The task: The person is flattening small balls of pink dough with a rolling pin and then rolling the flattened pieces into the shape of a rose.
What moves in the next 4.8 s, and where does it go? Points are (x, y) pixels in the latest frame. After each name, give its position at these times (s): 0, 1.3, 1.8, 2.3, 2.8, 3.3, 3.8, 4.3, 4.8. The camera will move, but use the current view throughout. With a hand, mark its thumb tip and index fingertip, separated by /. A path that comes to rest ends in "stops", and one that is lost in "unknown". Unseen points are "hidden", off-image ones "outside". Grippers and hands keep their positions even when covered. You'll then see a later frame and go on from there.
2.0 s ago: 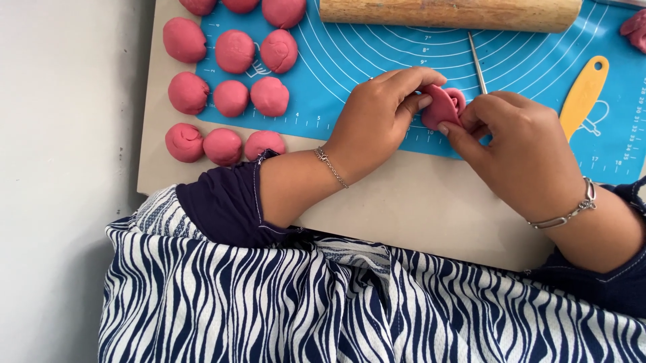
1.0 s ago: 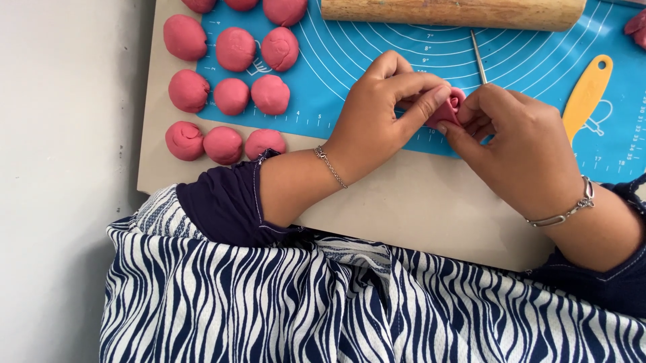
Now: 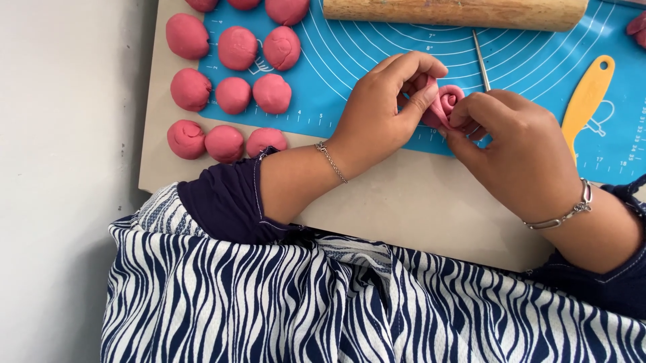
left hand: (435, 88)/(445, 77) (433, 82)/(436, 82) (440, 91)/(455, 79) (434, 117)/(453, 82) (432, 119)/(449, 88) (444, 122)/(445, 90) (449, 128)/(447, 86) (458, 130)/(448, 85) (450, 130)/(450, 90)
right hand: (452, 129)/(459, 127) (433, 127)/(476, 99) (434, 128)/(472, 90) (447, 130)/(466, 87) (451, 132)/(459, 85) (455, 131)/(461, 89) (453, 134)/(463, 88) (459, 125)/(460, 87) (458, 125)/(455, 90)

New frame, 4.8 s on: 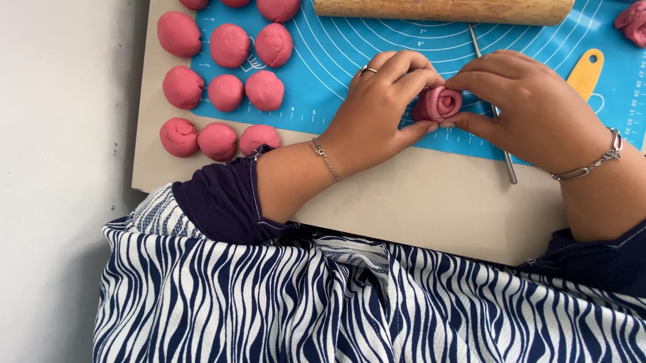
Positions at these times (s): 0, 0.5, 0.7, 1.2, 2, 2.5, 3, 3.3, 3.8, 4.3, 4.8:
left hand: (442, 125)/(440, 85) (438, 128)/(439, 85) (430, 130)/(431, 75) (435, 122)/(440, 74) (446, 126)/(443, 67) (447, 122)/(445, 80) (451, 127)/(443, 85) (440, 116)/(448, 84) (435, 108)/(443, 83) (433, 120)/(439, 81) (446, 117)/(440, 82)

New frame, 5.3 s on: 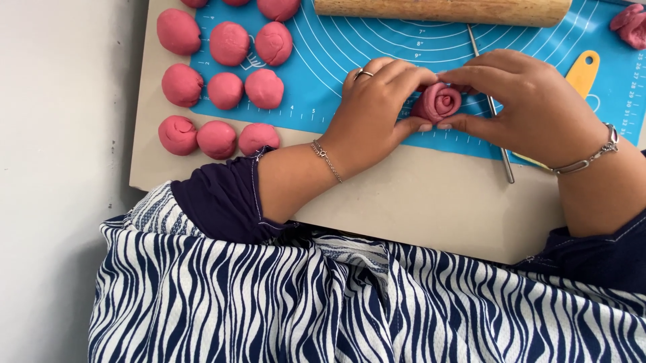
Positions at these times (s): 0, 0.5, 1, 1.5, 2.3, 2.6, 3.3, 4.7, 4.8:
thin metal stick: (491, 104) (491, 104) (491, 104) (491, 104) (491, 104) (491, 104) (476, 127) (550, 44) (544, 40)
left hand: (436, 126)/(434, 84) (435, 127)/(434, 89) (433, 126)/(434, 89) (431, 130)/(431, 88) (429, 103)/(445, 98) (437, 106)/(444, 96) (438, 127)/(448, 77) (442, 127)/(446, 82) (443, 125)/(447, 82)
right hand: (446, 126)/(442, 77) (449, 123)/(447, 87) (445, 123)/(448, 91) (445, 125)/(444, 87) (442, 124)/(441, 90) (477, 85)/(470, 57) (512, 83)/(476, 100) (506, 63)/(527, 51) (517, 52)/(539, 40)

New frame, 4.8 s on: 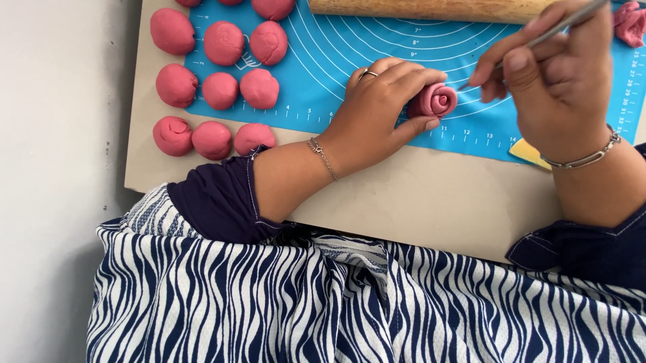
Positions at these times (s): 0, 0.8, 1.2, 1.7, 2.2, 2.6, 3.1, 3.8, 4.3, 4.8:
pink dough rose: (435, 101) (433, 104) (433, 110) (452, 66) outside outside outside outside outside hidden
thin metal stick: (540, 39) (456, 69) stops
pink dough ball: hidden hidden outside outside outside outside outside outside outside (419, 133)
left hand: (439, 125)/(443, 81) (432, 127)/(432, 82) (425, 124)/(426, 91) (423, 94)/(435, 32) outside outside outside outside outside (403, 136)/(437, 103)
right hand: (513, 52)/(535, 39) (442, 134)/(434, 69) (432, 125)/(434, 85) (436, 88)/(452, 23) outside outside outside outside outside (488, 60)/(494, 43)

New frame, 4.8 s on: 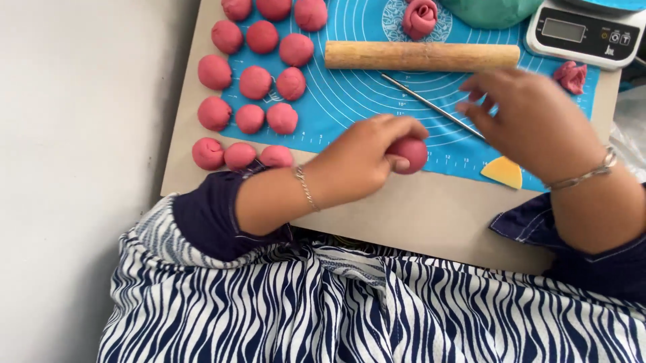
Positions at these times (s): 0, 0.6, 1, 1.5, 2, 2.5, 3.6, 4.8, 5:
thin metal stick: (441, 111) (447, 117) (535, 86) (516, 98) (556, 133) stops
pink dough ball: (408, 154) (412, 131) (429, 140) (429, 139) (426, 144) (429, 151) (421, 137) stops
wooden rolling pin: (422, 56) (422, 56) (422, 56) (422, 56) (431, 60) (463, 70) (488, 59) (451, 116) (448, 123)
left hand: (398, 159)/(423, 134) (406, 160)/(418, 118) (419, 157)/(433, 129) (429, 166)/(435, 126) (420, 143)/(416, 108) (435, 166)/(437, 144) (529, 200)/(534, 157) (424, 71)/(394, 36) (420, 83)/(390, 47)
right hand: (462, 103)/(466, 90) (452, 124)/(463, 132) (519, 119)/(529, 101) (501, 112)/(511, 111) (458, 71)/(467, 40) (496, 88)/(505, 64) (511, 90)/(526, 56) (482, 86)/(493, 54) (478, 97)/(489, 63)

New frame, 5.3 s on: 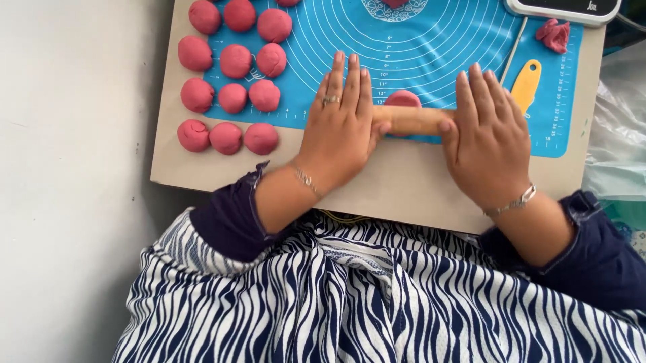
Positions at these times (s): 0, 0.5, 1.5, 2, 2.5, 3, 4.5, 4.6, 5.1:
wooden rolling pin: (417, 121) (424, 93) (412, 126) (424, 81) (416, 111) (417, 133) (416, 97) (415, 100) (418, 117)
left hand: (388, 119)/(367, 70) (393, 59)/(362, 25) (388, 127)/(360, 77) (388, 39)/(363, 10) (386, 89)/(359, 48) (370, 114)/(372, 113) (415, 113)/(386, 56) (415, 113)/(382, 64) (419, 120)/(384, 78)
right hand: (444, 119)/(460, 75) (454, 70)/(469, 32) (440, 136)/(465, 92) (456, 51)/(478, 13) (450, 104)/(481, 61) (448, 128)/(453, 123) (416, 101)/(409, 75) (433, 104)/(425, 83) (440, 115)/(450, 117)

